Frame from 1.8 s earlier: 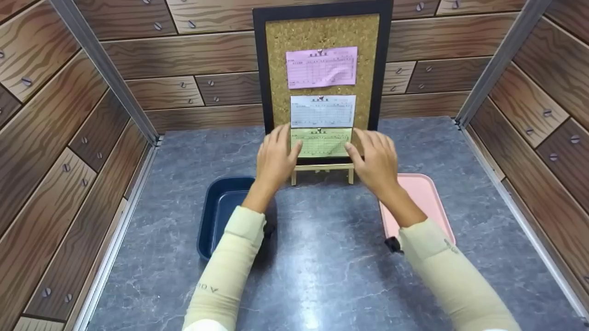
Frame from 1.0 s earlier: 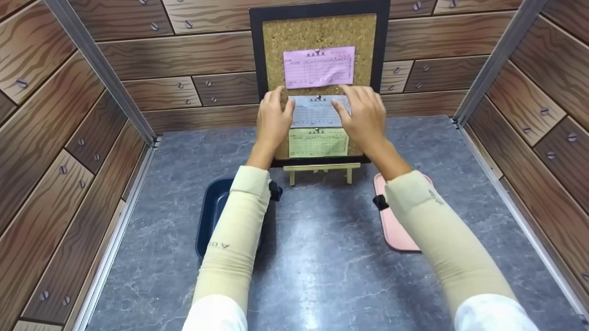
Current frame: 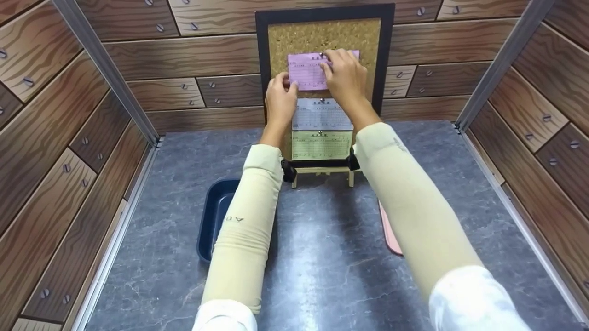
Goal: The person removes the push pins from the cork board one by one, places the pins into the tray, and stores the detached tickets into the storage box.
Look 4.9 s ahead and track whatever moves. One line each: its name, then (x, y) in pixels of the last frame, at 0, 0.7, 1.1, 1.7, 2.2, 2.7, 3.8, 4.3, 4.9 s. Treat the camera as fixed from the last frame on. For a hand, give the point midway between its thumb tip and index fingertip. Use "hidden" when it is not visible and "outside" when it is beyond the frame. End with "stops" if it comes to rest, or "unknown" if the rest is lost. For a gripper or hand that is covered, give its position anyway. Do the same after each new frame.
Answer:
pink paper ticket: (321, 71) (322, 71) (322, 71) (323, 71) (323, 71) (322, 71) (323, 71) (311, 78) (289, 96)
metal push pin: (322, 53) (322, 55) (321, 55) (321, 55) (321, 56) (320, 56) (321, 60) (354, 77) (393, 117)
left hand: (301, 85) (302, 86) (302, 86) (301, 86) (301, 86) (300, 87) (301, 88) (291, 98) (274, 127)
right hand: (330, 66) (330, 62) (330, 61) (331, 62) (329, 62) (329, 63) (331, 68) (362, 85) (398, 124)

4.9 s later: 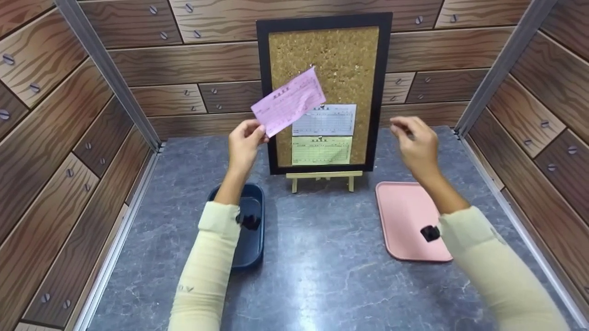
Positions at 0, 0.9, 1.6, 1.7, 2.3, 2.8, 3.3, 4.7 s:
pink paper ticket: (289, 102) (251, 155) (233, 192) (232, 197) (234, 218) (243, 221) (235, 215) (235, 215)
metal push pin: (391, 123) (413, 175) (421, 204) (421, 207) (417, 217) (414, 219) hidden hidden
left hand: (274, 133) (238, 189) (227, 224) (225, 227) (228, 235) (237, 238) (245, 226) (293, 145)
right hand: (396, 129) (418, 180) (426, 208) (426, 210) (423, 219) (420, 221) (421, 217) (366, 144)

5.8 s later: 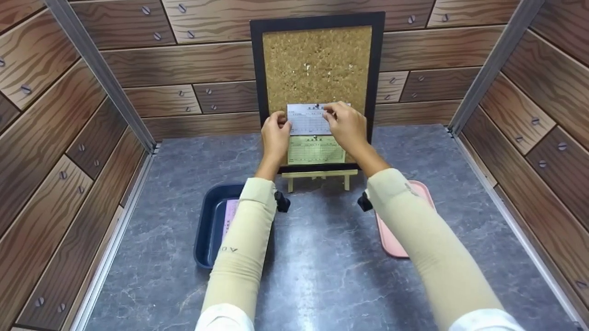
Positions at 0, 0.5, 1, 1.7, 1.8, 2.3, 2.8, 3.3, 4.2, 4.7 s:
white paper ticket: (318, 120) (318, 120) (318, 120) (317, 120) (317, 120) (318, 120) (318, 120) (318, 121) (318, 120) (305, 131)
metal push pin: (318, 106) (317, 106) (317, 106) (316, 105) (316, 105) (316, 106) (316, 107) (316, 108) (324, 115) (349, 131)
left hand: (297, 124) (298, 122) (299, 120) (298, 121) (298, 122) (299, 122) (300, 122) (300, 121) (299, 126) (287, 141)
right hand: (331, 118) (326, 115) (325, 112) (325, 112) (324, 112) (324, 112) (324, 112) (324, 115) (333, 121) (356, 137)

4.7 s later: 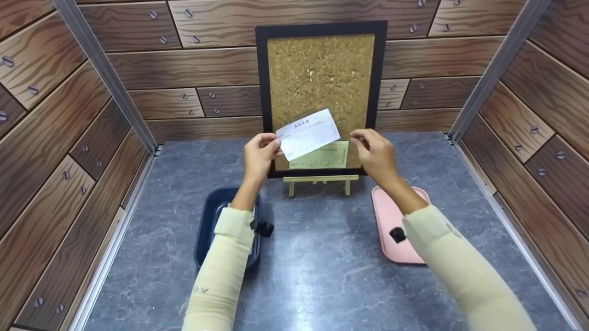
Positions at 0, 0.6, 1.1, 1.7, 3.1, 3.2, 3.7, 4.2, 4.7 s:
white paper ticket: (307, 135) (287, 152) (264, 178) (244, 202) (228, 227) (231, 229) (237, 233) (228, 237) (228, 237)
metal push pin: (351, 136) (380, 162) (407, 180) (423, 212) (417, 232) (416, 231) (409, 233) stops
left hand: (289, 145) (266, 167) (246, 192) (228, 219) (216, 237) (218, 236) (225, 241) (238, 221) (277, 181)
right hand: (358, 143) (387, 167) (413, 183) (428, 215) (423, 233) (422, 232) (424, 233) (407, 211) (369, 178)

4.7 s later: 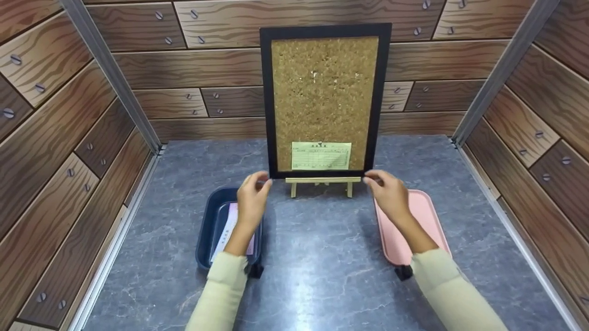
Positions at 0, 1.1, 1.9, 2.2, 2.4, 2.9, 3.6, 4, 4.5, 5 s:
green paper ticket: (321, 156) (321, 156) (319, 156) (319, 156) (320, 156) (320, 156) (321, 157) (318, 158) (314, 160) (304, 165)
metal push pin: (320, 143) (320, 143) (319, 144) (319, 144) (319, 144) (318, 144) (317, 147) (324, 145) (338, 149) (359, 157)
left hand: (279, 182) (301, 153) (303, 152) (303, 151) (304, 152) (303, 151) (303, 152) (299, 153) (296, 161) (287, 169)
right hand: (371, 181) (333, 152) (328, 150) (327, 149) (327, 149) (327, 150) (325, 153) (331, 152) (344, 154) (366, 162)

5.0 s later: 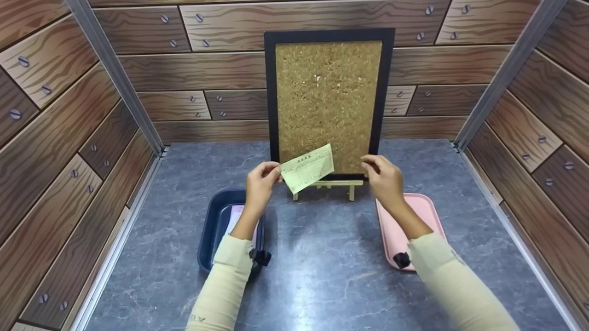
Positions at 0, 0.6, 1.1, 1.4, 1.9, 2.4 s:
green paper ticket: (306, 168) (287, 181) (268, 193) (256, 203) (238, 217) (228, 222)
metal push pin: (362, 161) (387, 175) (408, 192) (420, 207) (420, 227) (418, 234)
left hand: (289, 172) (268, 186) (249, 203) (236, 215) (221, 231) (213, 238)
right hand: (368, 166) (393, 179) (413, 196) (424, 209) (425, 230) (423, 237)

